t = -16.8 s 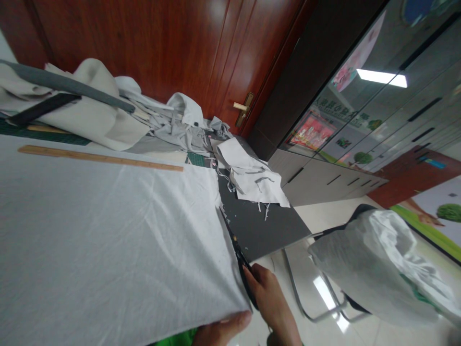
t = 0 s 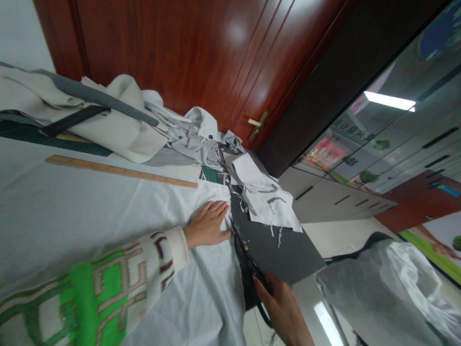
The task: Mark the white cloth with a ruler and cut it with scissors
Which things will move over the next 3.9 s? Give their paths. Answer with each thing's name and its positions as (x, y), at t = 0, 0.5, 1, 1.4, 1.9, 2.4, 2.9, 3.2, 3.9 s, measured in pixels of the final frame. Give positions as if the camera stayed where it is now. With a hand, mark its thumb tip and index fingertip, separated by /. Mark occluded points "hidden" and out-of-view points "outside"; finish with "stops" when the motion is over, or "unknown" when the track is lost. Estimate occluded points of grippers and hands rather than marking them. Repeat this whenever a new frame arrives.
black tailor's scissors: (249, 257) (246, 254) (246, 258) (243, 252) (241, 248) (242, 248) (248, 245) stops
right hand: (254, 276)/(264, 298) (251, 271)/(259, 291) (252, 279)/(262, 301) (251, 268)/(258, 291) (246, 262)/(251, 284) (247, 264)/(249, 284) (253, 263)/(255, 282) (258, 267)/(262, 277) (255, 265)/(259, 279)

